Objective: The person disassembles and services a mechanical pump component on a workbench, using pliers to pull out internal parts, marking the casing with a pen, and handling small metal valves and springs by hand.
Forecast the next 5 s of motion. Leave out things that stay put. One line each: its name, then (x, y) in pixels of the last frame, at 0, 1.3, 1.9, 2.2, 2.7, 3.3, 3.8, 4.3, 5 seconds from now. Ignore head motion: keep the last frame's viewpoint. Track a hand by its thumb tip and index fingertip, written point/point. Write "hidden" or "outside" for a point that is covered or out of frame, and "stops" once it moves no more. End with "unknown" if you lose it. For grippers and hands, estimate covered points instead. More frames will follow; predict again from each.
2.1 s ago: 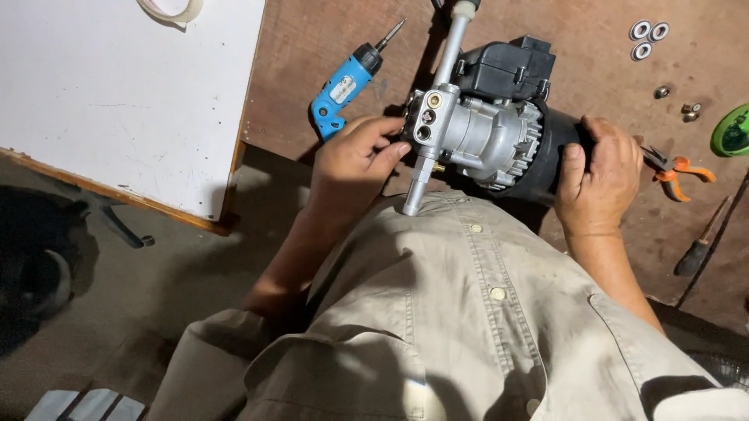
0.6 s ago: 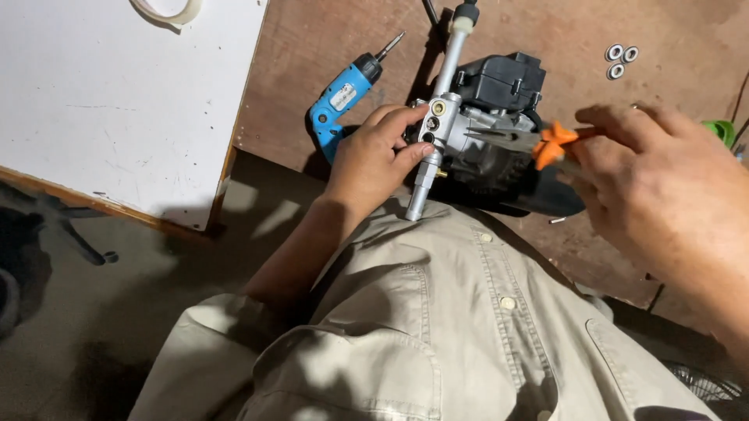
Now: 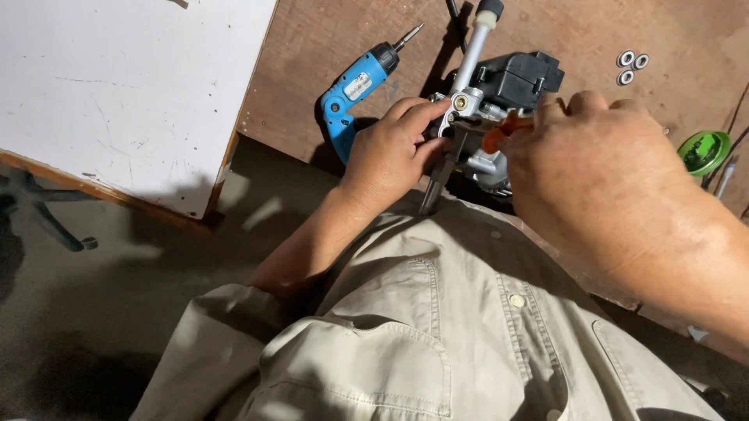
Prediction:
orange-handled needle-nose pliers: (503, 131) (502, 123) (485, 126) (520, 108) (533, 159) (599, 219) (638, 194) (641, 196) (673, 177)
small cream plastic valve: hidden hidden hidden (462, 108) (468, 129) (562, 168) hidden hidden (644, 133)
left hand: (442, 142)/(446, 104) (428, 139)/(450, 101) (457, 137)/(449, 102) (454, 139)/(438, 107) (477, 144)/(477, 130) (540, 171)/(554, 155) (623, 146)/(618, 137) (611, 131)/(616, 121) (598, 100)/(607, 104)
right hand: (538, 193)/(550, 167) (565, 158)/(561, 150) (528, 137)/(524, 133) (560, 112)/(604, 119) (538, 195)/(523, 169) (618, 235)/(593, 231) (624, 208)/(633, 204) (627, 209)/(637, 207) (630, 160)/(633, 155)

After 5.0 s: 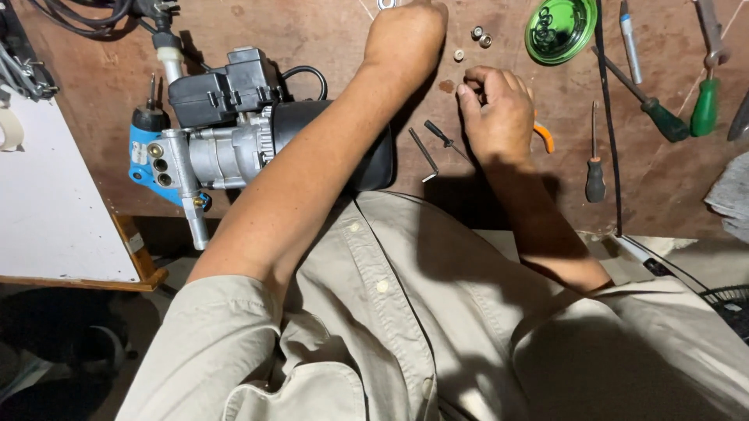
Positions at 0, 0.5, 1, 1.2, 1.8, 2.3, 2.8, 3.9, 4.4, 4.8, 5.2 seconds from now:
blue cordless screwdriver: (142, 154) (142, 154) (142, 154) (142, 154) (142, 154) (142, 154) (142, 154) outside (5, 257) outside outside
thin black-handled pick tool: (445, 139) (445, 139) (445, 139) (445, 139) (445, 139) (445, 139) (439, 126) (136, 196) (116, 176) (120, 211) (104, 234)
small round metal valve cap: hidden hidden (488, 116) (472, 125) (469, 91) (471, 78) stops
left hand: (417, 32)/(430, 31) (464, 75)/(470, 66) (484, 121)/(490, 107) (471, 130)/(476, 114) (444, 149)/(444, 137) (263, 257)/(267, 234) (179, 240)/(184, 223) outside (100, 225)/outside (43, 239)/(7, 218) (20, 273)/outside
right hand: (464, 89)/(468, 79) (495, 112)/(500, 103) (490, 121)/(493, 104) (476, 124)/(480, 106) (464, 99)/(474, 81) (500, 93)/(509, 78) (457, 129)/(482, 125) (224, 178)/(235, 156) (184, 178)/(182, 167) (169, 217)/(153, 180) (167, 227)/(139, 194)

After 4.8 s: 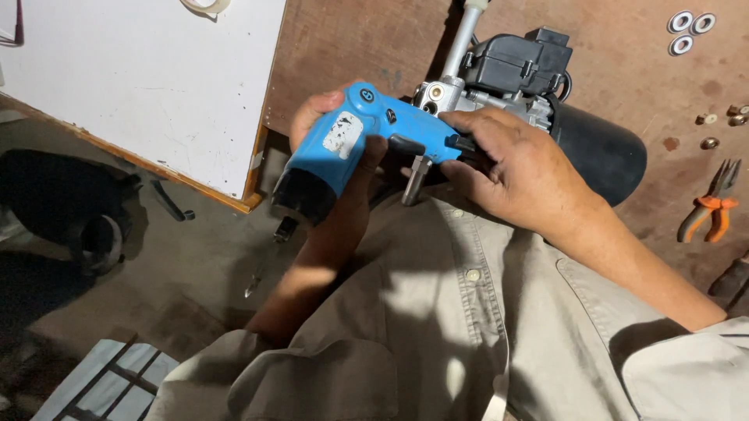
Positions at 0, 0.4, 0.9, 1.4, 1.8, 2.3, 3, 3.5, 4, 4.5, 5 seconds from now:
blue cordless screwdriver: (335, 143) (324, 173) (402, 189) (422, 168) (397, 176) (389, 173) (393, 158) (378, 147) (343, 67) (363, 65) (360, 70)
thin black-handled pick tool: (465, 145) (432, 165) (537, 116) (500, 95) (466, 93) (469, 60) (491, 35) (485, 43) (469, 65) (447, 86) (512, 136)
left hand: (376, 141)/(333, 100) (370, 171)/(325, 128) (424, 152)/(428, 138) (425, 161)/(431, 143) (425, 149)/(422, 135) (415, 148)/(415, 138) (410, 142)/(408, 128) (397, 125)/(384, 109) (359, 80)/(334, 58) (373, 85)/(346, 60) (395, 141)/(336, 96)
right hand: (448, 164)/(443, 119) (438, 173)/(431, 128) (531, 123)/(502, 123) (468, 127)/(464, 108) (457, 116)/(452, 100) (457, 88)/(455, 88) (480, 55)/(484, 78) (481, 57)/(483, 76) (480, 52)/(480, 71) (496, 36)/(486, 61) (575, 57)/(562, 78)

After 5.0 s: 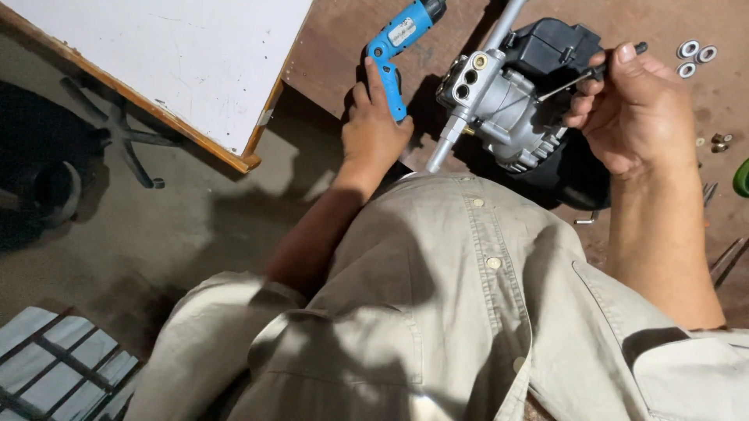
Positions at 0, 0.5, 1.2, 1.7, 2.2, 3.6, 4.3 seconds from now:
blue cordless screwdriver: (400, 33) (425, 30) stops
thin black-handled pick tool: (589, 74) outside outside outside outside stops
small cream plastic valve: (700, 141) (700, 141) (700, 141) (700, 141) (704, 135) (723, 226) (734, 229)
small black O-ring: hidden (630, 164) (673, 163) (679, 162) hidden (704, 220) (719, 224)
left hand: (412, 119)/(364, 61) (389, 101)/(373, 55) (387, 141)/(366, 109) (602, 174)/(595, 160) (669, 136)/(663, 127) (707, 228)/(715, 216) (717, 238)/(734, 226)
right hand: (616, 45)/(598, 65) (734, 154)/(701, 156) (725, 190)/(724, 182) (629, 228)/(651, 201) (664, 165)/(679, 151) (706, 220)/(705, 213) (711, 224)/(714, 219)

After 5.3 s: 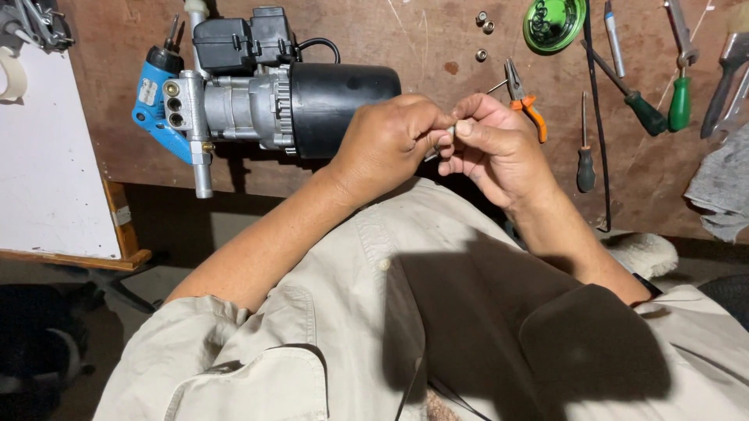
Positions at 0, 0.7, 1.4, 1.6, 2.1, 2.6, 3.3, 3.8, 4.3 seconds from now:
small cream plastic valve: (452, 130) (450, 129) (455, 117) (457, 111) (456, 109) (459, 118) stops
left hand: (453, 132)/(448, 133) (450, 131)/(450, 127) (459, 121)/(458, 108) (459, 120)/(459, 102) (446, 113)/(458, 97) (445, 118)/(459, 105) (451, 120)/(463, 105) stops
right hand: (459, 126)/(454, 115) (454, 126)/(449, 117) (459, 119)/(462, 113) (465, 110)/(470, 106) (460, 111)/(467, 102) (462, 114)/(467, 110) (465, 115)/(471, 111) stops

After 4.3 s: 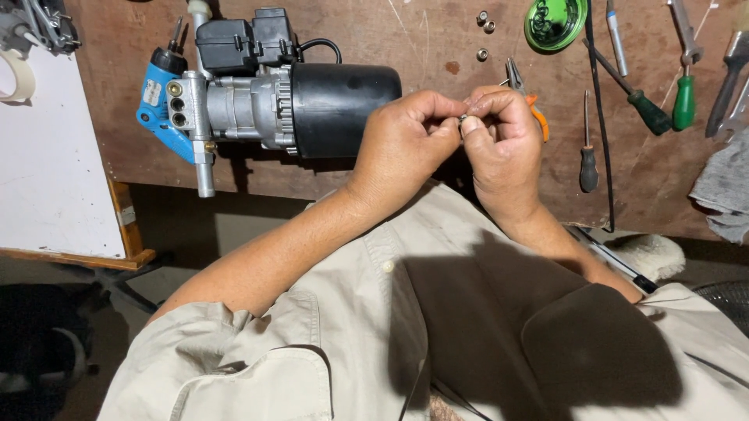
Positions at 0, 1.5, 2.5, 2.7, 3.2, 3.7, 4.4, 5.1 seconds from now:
small cream plastic valve: (462, 119) (462, 116) (461, 129) (461, 122) (459, 113) (458, 112) (457, 114) (450, 84)
left hand: (453, 122)/(465, 108) (456, 121)/(462, 109) (454, 132)/(461, 121) (453, 128)/(457, 118) (452, 117)/(453, 104) (451, 117)/(455, 107) (451, 121)/(449, 114) (447, 91)/(445, 88)
right hand: (469, 117)/(474, 117) (464, 118)/(472, 108) (464, 118)/(466, 117) (467, 119)/(464, 113) (462, 118)/(473, 98) (464, 112)/(466, 99) (463, 118)/(471, 107) (544, 62)/(542, 66)

